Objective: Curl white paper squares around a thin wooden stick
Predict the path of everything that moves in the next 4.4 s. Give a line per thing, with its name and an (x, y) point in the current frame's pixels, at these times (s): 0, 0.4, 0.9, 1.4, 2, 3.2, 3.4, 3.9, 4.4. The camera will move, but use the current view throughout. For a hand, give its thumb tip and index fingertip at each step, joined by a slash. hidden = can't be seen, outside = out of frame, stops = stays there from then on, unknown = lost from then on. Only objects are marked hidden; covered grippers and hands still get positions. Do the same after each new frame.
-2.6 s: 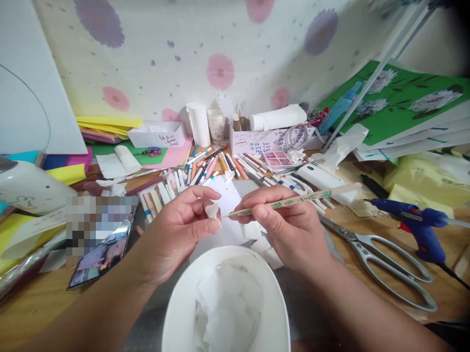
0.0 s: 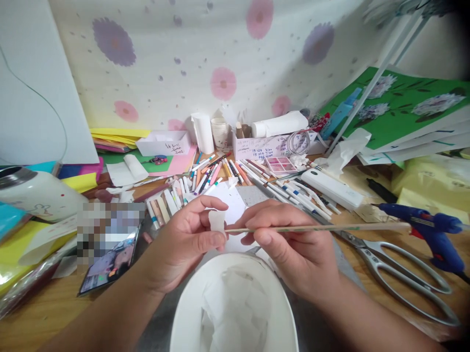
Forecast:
thin wooden stick with green print: (316, 228) (322, 233) (321, 233) (320, 246) (311, 214) (290, 234) (286, 228) (297, 216) (314, 223)
small white paper square: (217, 221) (219, 221) (220, 222) (226, 226) (225, 227) (214, 226) (213, 230) (217, 227) (209, 228)
left hand: (229, 234)/(222, 211) (231, 237)/(224, 211) (231, 236)/(225, 212) (218, 225)/(219, 237) (215, 221)/(215, 236) (218, 220)/(208, 237) (220, 222)/(218, 237) (225, 233)/(204, 236) (223, 229)/(219, 235)
right hand: (252, 235)/(246, 239) (250, 236)/(243, 246) (250, 235)/(244, 244) (244, 240)/(235, 244) (255, 221)/(249, 227) (251, 268)/(246, 268) (248, 255)/(243, 256) (264, 236)/(259, 237) (260, 239)/(252, 234)

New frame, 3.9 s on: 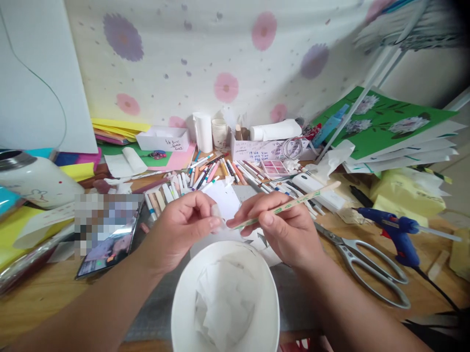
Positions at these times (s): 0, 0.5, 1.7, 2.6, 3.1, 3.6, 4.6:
thin wooden stick with green print: (285, 206) (298, 211) (301, 219) (303, 220) (302, 222) (303, 217) (300, 222)
small white paper square: (217, 217) (210, 217) (212, 219) (215, 225) (214, 225) (215, 226) (229, 227)
left hand: (223, 222)/(204, 224) (222, 218)/(218, 223) (228, 224)/(221, 227) (224, 219)/(219, 231) (226, 218)/(218, 232) (221, 224)/(219, 227) (223, 221)/(224, 230)
right hand: (258, 222)/(253, 223) (254, 223)/(248, 219) (252, 226)/(245, 221) (250, 229)/(243, 226) (248, 232)/(241, 228) (253, 225)/(245, 221) (246, 229)/(241, 229)

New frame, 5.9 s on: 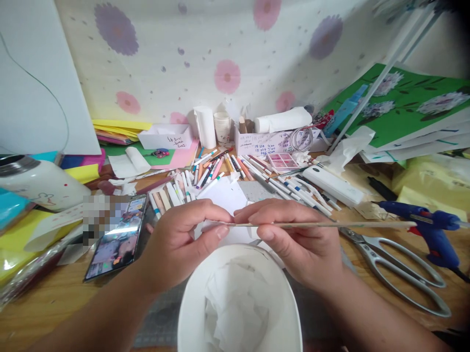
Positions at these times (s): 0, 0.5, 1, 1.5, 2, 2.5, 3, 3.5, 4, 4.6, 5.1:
thin wooden stick with green print: (317, 225) (323, 215) (321, 218) (307, 220) (313, 219) (322, 219) (321, 221) (317, 223) (316, 222) (316, 221) (318, 214)
small white paper square: (231, 231) (231, 227) (227, 225) (225, 230) (225, 224) (225, 240) (226, 247) stops
left hand: (221, 225)/(231, 231) (224, 224)/(234, 230) (225, 228)/(229, 222) (225, 228)/(229, 210) (221, 217)/(224, 227) (230, 228)/(225, 243) (233, 235)/(222, 250) (232, 240)/(219, 254) (232, 241)/(221, 255) (231, 243)/(220, 255) (232, 236)/(225, 243)
right hand: (254, 235)/(249, 229) (273, 229)/(265, 222) (261, 231)/(254, 231) (254, 231)/(243, 232) (258, 232)/(249, 231) (269, 235)/(259, 228) (269, 240)/(260, 229) (270, 244)/(258, 233) (270, 244)/(258, 236) (268, 245)/(259, 242) (271, 232)/(261, 229)

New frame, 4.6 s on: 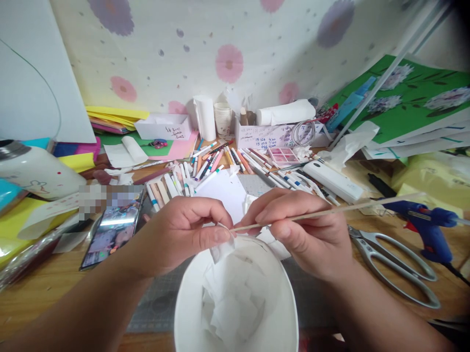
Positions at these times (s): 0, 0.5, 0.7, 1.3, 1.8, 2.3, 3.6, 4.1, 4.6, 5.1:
thin wooden stick with green print: (322, 212) (324, 205) (312, 201) (312, 193) (321, 194) (324, 196) (333, 241) (333, 244) (336, 245) (335, 248)
small white paper square: (222, 243) (222, 240) (224, 225) (226, 213) (235, 221) (235, 220) (211, 204) stops
left hand: (230, 234)/(218, 246) (231, 227)/(223, 235) (231, 222)/(220, 217) (229, 208)/(225, 216) (221, 211)/(226, 214) (223, 214)/(228, 222) (221, 197)/(216, 210) (222, 197)/(216, 212) (225, 198)/(221, 213) (230, 201)/(226, 211)
right hand: (269, 236)/(260, 232) (272, 223)/(262, 220) (266, 218)/(256, 226) (266, 204)/(254, 212) (276, 205)/(269, 203) (274, 209)/(267, 206) (246, 224)/(243, 225) (243, 225)/(238, 225) (244, 224)/(238, 223) (244, 227)/(238, 227)

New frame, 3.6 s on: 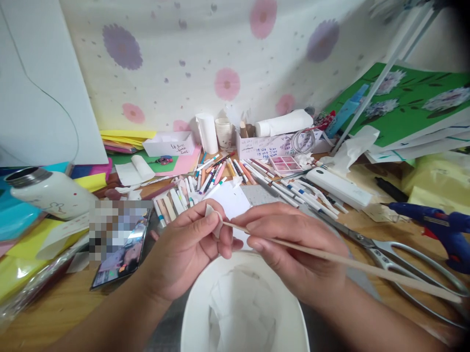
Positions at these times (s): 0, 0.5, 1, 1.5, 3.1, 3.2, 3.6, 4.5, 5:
thin wooden stick with green print: (334, 257) (333, 261) (336, 262) (336, 264) (318, 194) (325, 186) (326, 194) (339, 246) (341, 242)
small white paper square: (214, 220) (214, 220) (216, 220) (216, 222) (247, 224) (261, 220) (260, 234) (217, 237) (218, 234)
left hand: (223, 213)/(219, 226) (224, 213)/(219, 228) (227, 215)/(224, 229) (231, 217)/(229, 227) (209, 219)/(209, 235) (208, 221)/(208, 239) (232, 243)/(234, 233) (226, 232)/(222, 241) (227, 228)/(220, 241)
right hand: (248, 240)/(244, 242) (245, 241)/(239, 242) (246, 240)/(239, 241) (247, 243)/(239, 244) (278, 209)/(283, 208) (299, 195)/(301, 196) (295, 212)/(299, 211) (249, 245)/(244, 248) (249, 243)/(245, 249)

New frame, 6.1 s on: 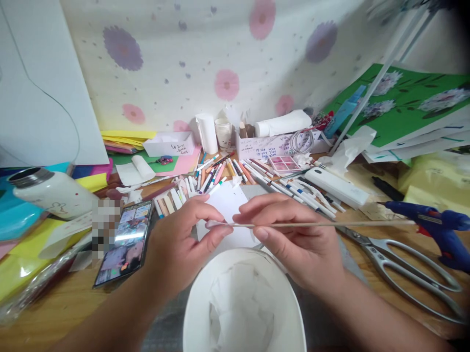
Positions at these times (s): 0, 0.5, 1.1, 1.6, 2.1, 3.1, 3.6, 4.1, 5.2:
thin wooden stick with green print: (319, 224) (334, 231) (336, 234) (332, 229) (337, 234) (339, 232) (323, 219) (334, 225) (345, 236)
small white paper square: (220, 227) (227, 231) (225, 231) (226, 232) (227, 231) (227, 232) (225, 232) (233, 230) (239, 235)
left hand: (226, 224)/(220, 226) (222, 226)/(227, 232) (215, 226)/(227, 234) (216, 226)/(228, 232) (220, 228)/(230, 232) (219, 225)/(228, 230) (217, 222)/(221, 226) (220, 225)/(224, 226) (222, 226)/(228, 228)
right hand: (251, 229)/(251, 237) (254, 235)/(251, 241) (256, 238)/(256, 242) (256, 240)/(258, 241) (255, 241)/(254, 242) (256, 242)/(258, 244) (253, 229)/(253, 235) (258, 235)/(261, 238) (258, 243)/(256, 246)

